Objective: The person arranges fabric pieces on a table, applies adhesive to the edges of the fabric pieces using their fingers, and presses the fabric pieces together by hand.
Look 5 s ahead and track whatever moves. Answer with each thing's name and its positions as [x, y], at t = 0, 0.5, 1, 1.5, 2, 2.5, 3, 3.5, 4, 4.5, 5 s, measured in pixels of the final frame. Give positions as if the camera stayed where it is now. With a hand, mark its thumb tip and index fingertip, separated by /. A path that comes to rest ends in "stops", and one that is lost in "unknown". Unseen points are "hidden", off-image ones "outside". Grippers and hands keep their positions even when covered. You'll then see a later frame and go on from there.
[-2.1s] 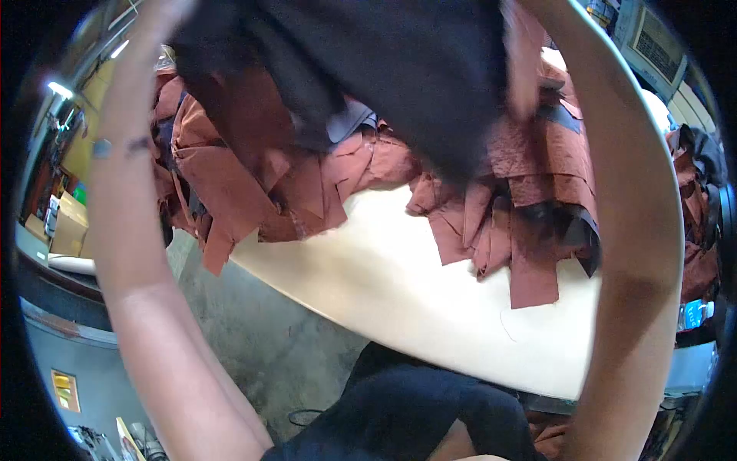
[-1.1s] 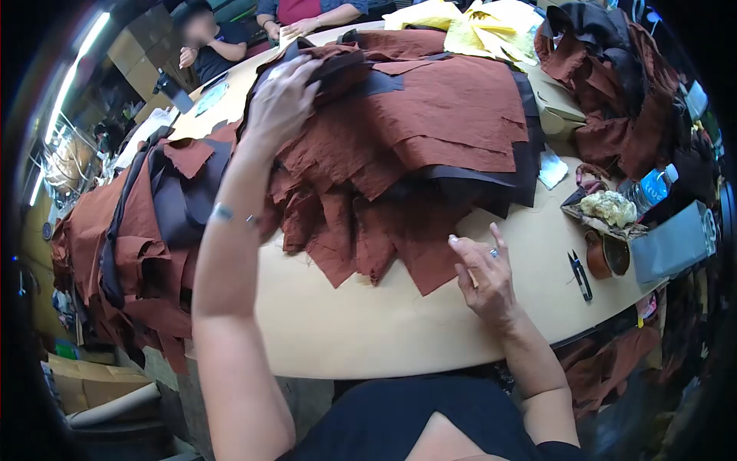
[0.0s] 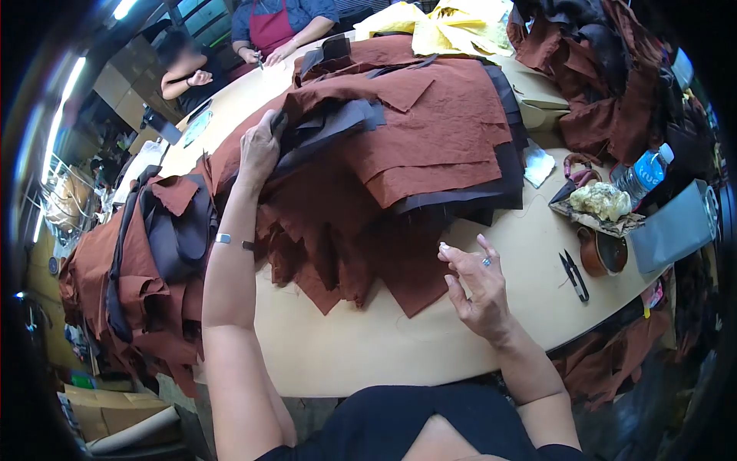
rust and black sewn fabric piece: [305, 127] [290, 121] [302, 174] [311, 195] [275, 248] [274, 279] [301, 257] [353, 284] [369, 277] [363, 283] [363, 283]
left hand: [282, 118]/[279, 113] [235, 97]/[249, 95] [313, 210]/[314, 226] [288, 257]/[285, 276] [255, 304]/[248, 299] [419, 288]/[423, 269] [262, 240]/[277, 219] [428, 343]/[446, 326] stops
right hand: [448, 279]/[442, 249] [450, 277]/[442, 247] [488, 257]/[532, 217] [446, 205]/[465, 145] [472, 293]/[455, 243] [470, 285]/[455, 257] [491, 247]/[468, 208] [552, 283]/[542, 257] [604, 282]/[616, 257] [608, 273]/[621, 249] [559, 316]/[549, 298]

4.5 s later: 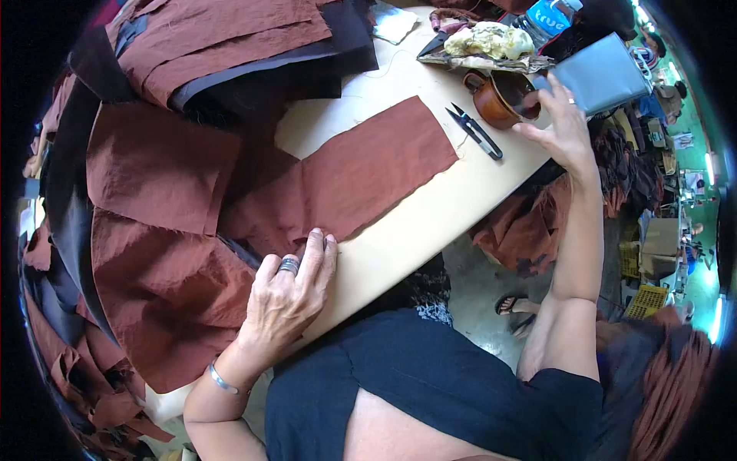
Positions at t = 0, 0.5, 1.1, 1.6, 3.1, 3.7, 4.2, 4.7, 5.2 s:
left hand: [309, 273]/[324, 236] [311, 269]/[326, 236] [307, 271]/[322, 237] [306, 271]/[321, 238] [308, 274]/[321, 238] [308, 278]/[313, 250] [308, 288]/[311, 267] stops
right hand: [521, 124]/[531, 95] [472, 182]/[449, 163] [466, 174]/[458, 145] [457, 178]/[439, 149] [495, 179]/[458, 152] [418, 207]/[400, 174] [386, 239]/[366, 203] [354, 260]/[325, 228] [343, 258]/[327, 241]

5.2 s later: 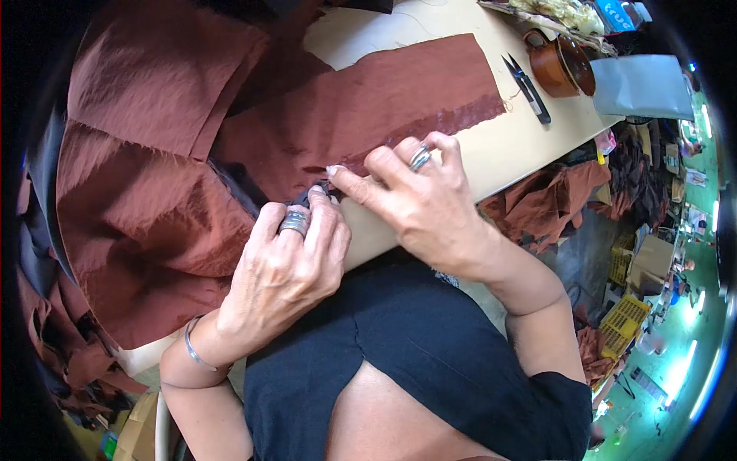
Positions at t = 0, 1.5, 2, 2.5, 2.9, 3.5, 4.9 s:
rust and black sewn fabric piece: [196, 156] [152, 166] [114, 182] [90, 94] [110, 135] [116, 168] [150, 147]
left hand: [320, 237]/[321, 210] [280, 234]/[276, 216] [291, 245]/[294, 224] unknown
right hand: [368, 200]/[350, 176] [413, 102]/[339, 42] unknown

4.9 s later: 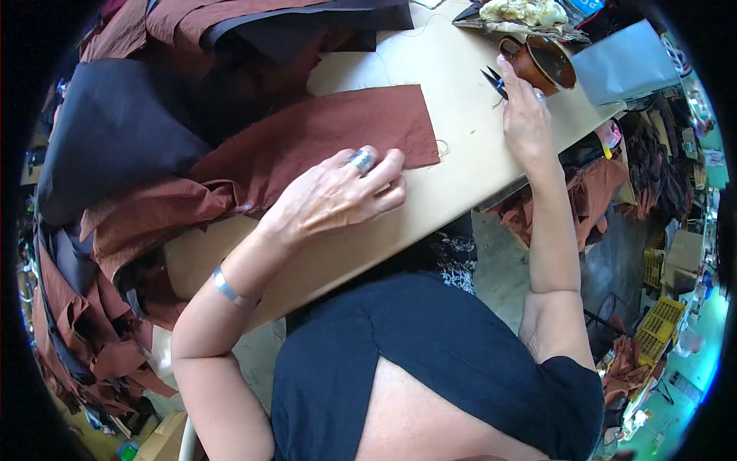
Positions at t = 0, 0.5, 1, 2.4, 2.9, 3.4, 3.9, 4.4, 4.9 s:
rust and black sewn fabric piece: [196, 167] [200, 154] [196, 157] [191, 152] [217, 162] [242, 164] [249, 166] stops
black thread snips: [499, 84] [497, 105] [444, 104] hidden hidden [504, 96] stops
left hand: [369, 191]/[388, 173] [387, 134]/[407, 104] [379, 124]/[416, 70] [233, 190]/[222, 163] [280, 190]/[303, 152] [318, 203]/[332, 168] [323, 203]/[347, 167] stops
right hand: [510, 100]/[505, 58] [506, 121]/[506, 62] [429, 110]/[455, 49] [457, 72]/[425, 13] [462, 62]/[456, 21] [515, 83]/[506, 43] [547, 103]/[555, 76] [507, 139]/[478, 112] [480, 138]/[470, 108]

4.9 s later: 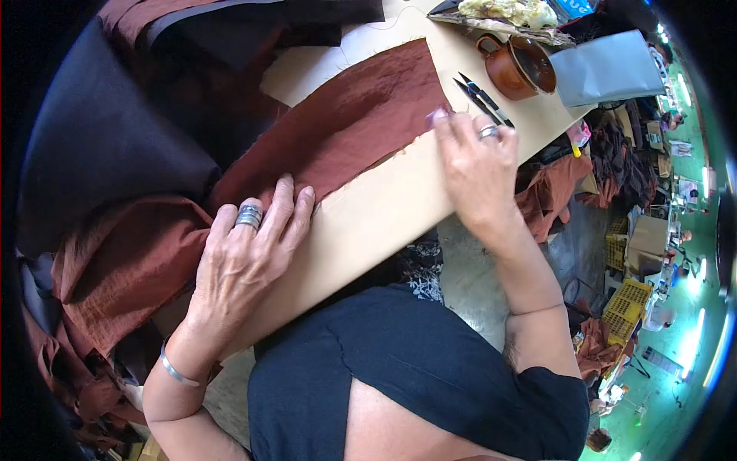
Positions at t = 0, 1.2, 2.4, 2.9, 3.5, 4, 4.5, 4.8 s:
left hand: [278, 228]/[299, 186] [272, 237]/[287, 195] [272, 235]/[280, 204] [266, 251]/[279, 209] [263, 251]/[275, 224] [263, 252]/[272, 226] [268, 253]/[269, 236] [282, 245]/[281, 233]
right hand: [450, 145]/[441, 112] [414, 167]/[383, 127] [465, 142]/[454, 110] [363, 218]/[354, 175] [360, 217]/[332, 171] [348, 222]/[330, 178] [340, 227]/[297, 215] [340, 233]/[312, 209]

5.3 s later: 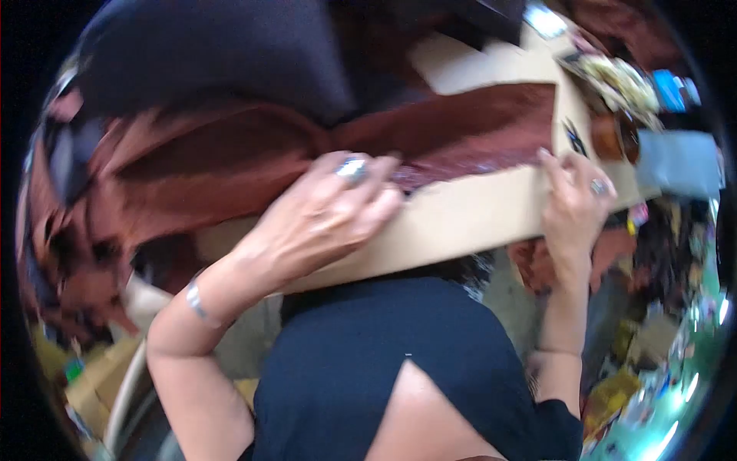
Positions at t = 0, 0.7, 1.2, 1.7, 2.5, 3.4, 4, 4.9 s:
rust and black sewn fabric piece: [299, 133] [200, 138] [138, 99] [39, 186] hidden hidden hidden hidden
left hand: [362, 210]/[377, 187] [157, 239]/[125, 215] unknown
right hand: [553, 184]/[545, 148] [382, 210]/[312, 172] [409, 202]/[485, 112] [414, 167]/[445, 86] [446, 162]/[490, 88] [469, 155]/[545, 94] unknown

